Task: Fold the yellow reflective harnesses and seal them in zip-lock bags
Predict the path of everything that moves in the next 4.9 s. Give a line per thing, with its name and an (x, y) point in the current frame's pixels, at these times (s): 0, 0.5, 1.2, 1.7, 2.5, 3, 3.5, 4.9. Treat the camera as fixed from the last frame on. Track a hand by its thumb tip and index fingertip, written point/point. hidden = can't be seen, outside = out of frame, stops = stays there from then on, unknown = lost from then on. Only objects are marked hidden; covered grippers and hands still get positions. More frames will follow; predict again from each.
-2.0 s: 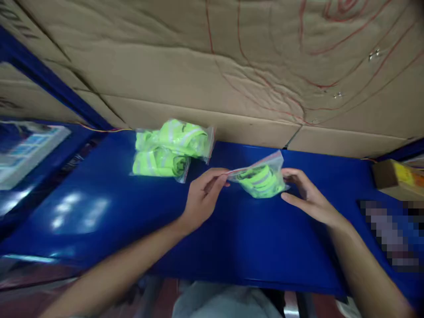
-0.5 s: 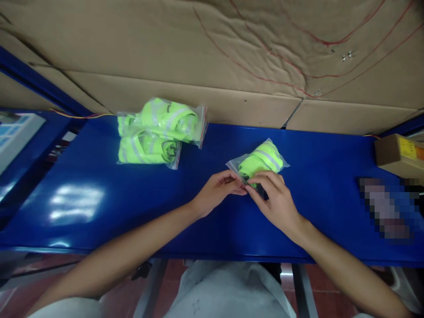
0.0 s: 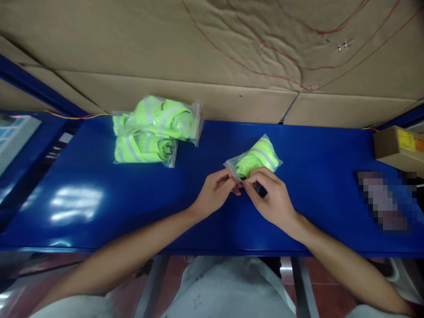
yellow reflective harness: (257, 159) (255, 161) (256, 160) (245, 164) (250, 177) (241, 164) (230, 153) (232, 177)
clear zip-lock bag: (254, 160) (254, 163) (256, 164) (242, 164) (256, 175) (290, 159) (347, 130) (325, 143)
left hand: (239, 178)/(240, 183) (230, 177)/(228, 183) (232, 180)/(243, 171) (221, 178)/(236, 161) (228, 200)/(243, 173) (227, 167)/(230, 162) (219, 156)/(220, 148) (234, 191)/(234, 181)
right hand: (247, 184)/(245, 187) (273, 167)/(274, 169) (250, 188)/(247, 185) (263, 159)/(262, 149) (286, 149)/(284, 167) (321, 133)/(319, 150) (364, 133)/(375, 134) (248, 198)/(240, 193)

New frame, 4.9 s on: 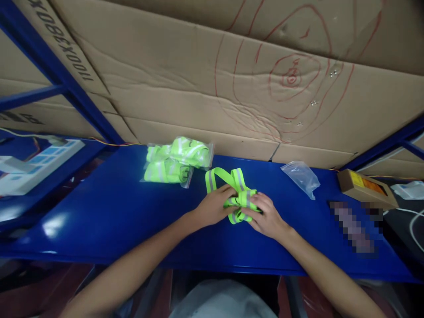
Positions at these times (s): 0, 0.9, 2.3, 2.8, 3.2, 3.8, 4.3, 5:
yellow reflective harness: (235, 196) (235, 195) (252, 200) (245, 186) (243, 211) (257, 210) (262, 212) (239, 206)
left hand: (236, 208)/(236, 200) (224, 195)/(230, 192) (222, 193)/(232, 185) (206, 181)/(202, 167) (215, 202)/(208, 202) (215, 203)/(213, 189) (214, 210)/(210, 212) (198, 183)/(197, 170)
right hand: (246, 215)/(241, 209) (252, 207)/(249, 196) (278, 182)/(278, 185) (288, 187)/(277, 173) (250, 217)/(253, 184) (268, 191)/(267, 182) (249, 218)/(247, 191) (280, 232)/(279, 213)

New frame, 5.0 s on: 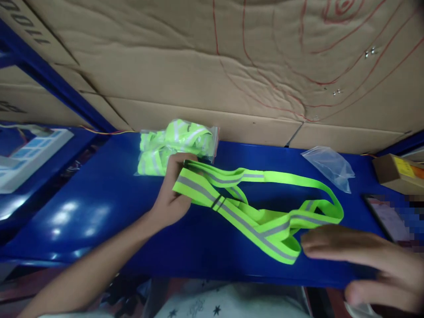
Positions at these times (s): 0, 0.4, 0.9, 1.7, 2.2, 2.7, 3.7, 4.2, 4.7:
yellow reflective harness: (255, 212) (246, 212) (247, 219) (256, 219) (261, 209) (267, 210) (279, 161) stops
yellow reflective harness: (189, 138) (189, 138) (189, 138) (189, 138) (189, 138) (189, 138) (189, 138) (189, 138) (209, 176)
clear zip-lock bag: (192, 139) (192, 139) (192, 139) (192, 139) (192, 139) (192, 139) (192, 139) (192, 139) (212, 177)
left hand: (199, 180)/(196, 164) (184, 191)/(181, 156) (184, 222)/(190, 166) (192, 212)/(197, 167) (212, 196)/(208, 164) (217, 200)/(216, 170) (210, 188)/(214, 169) (201, 185)/(207, 173) (231, 214)/(226, 205)
right hand: (312, 244)/(308, 217) (301, 196)/(296, 191) (276, 223)/(264, 196) (243, 205)/(231, 170) (271, 188)/(263, 168) (231, 190)/(234, 189) (245, 150)/(243, 154) (200, 156)/(211, 162) (234, 185)/(235, 193)

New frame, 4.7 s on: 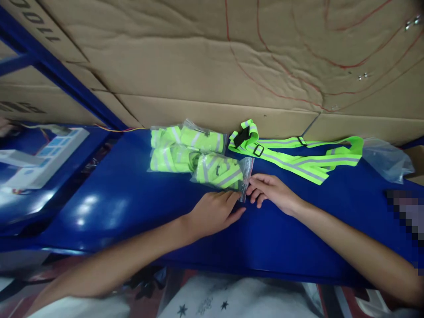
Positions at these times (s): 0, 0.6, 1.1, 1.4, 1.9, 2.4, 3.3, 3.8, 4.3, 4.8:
yellow reflective harness: (220, 170) (227, 185) (225, 187) (231, 189) (253, 180) (363, 142) (284, 182) (289, 199) (271, 186) (267, 196)
clear zip-lock bag: (223, 172) (229, 187) (228, 188) (231, 189) (237, 179) (226, 186) (191, 174) stops
left hand: (243, 209)/(238, 200) (227, 199)/(218, 213) (238, 215)/(234, 214) (235, 209)/(241, 171) (236, 192)/(231, 161) (229, 178)/(227, 187) (247, 221)/(253, 218) (258, 257)/(255, 234) (234, 201)/(232, 191) (227, 186)/(221, 168)
right hand: (246, 180)/(247, 188) (251, 208)/(252, 213) (248, 198)/(244, 196) (242, 199)/(243, 200) (278, 186)/(278, 181) outside (324, 218)/(313, 200) (273, 236)/(269, 220) (274, 217)/(264, 195) (308, 190)/(303, 170)

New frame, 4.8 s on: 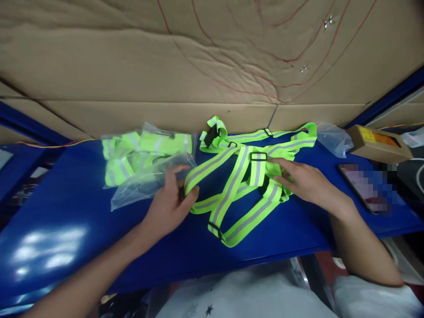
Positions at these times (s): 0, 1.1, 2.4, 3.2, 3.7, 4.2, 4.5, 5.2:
yellow reflective harness: (240, 190) (236, 200) (247, 205) (247, 205) (225, 207) (218, 224) (212, 224) (215, 203)
clear zip-lock bag: (151, 180) (151, 180) (223, 206) (346, 119) (327, 132) stops
right hand: (275, 176)/(269, 159) (273, 190)/(265, 185) (287, 207)/(267, 207) (327, 139)/(333, 126) (254, 224)/(260, 221) (257, 230)/(250, 212) (242, 228)/(231, 204) (253, 205)/(246, 190)

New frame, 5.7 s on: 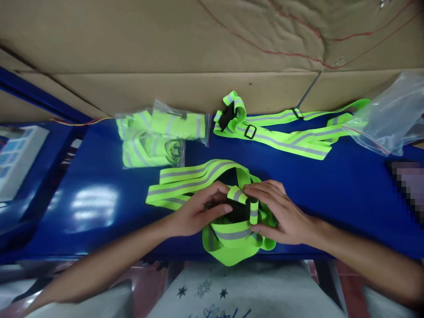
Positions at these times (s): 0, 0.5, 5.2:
yellow reflective harness: (222, 209) (231, 205) hidden
left hand: (232, 208)/(229, 202) (230, 207)/(224, 203) (218, 187)/(218, 187)
right hand: (252, 229)/(244, 194) (280, 197)/(273, 181) unknown

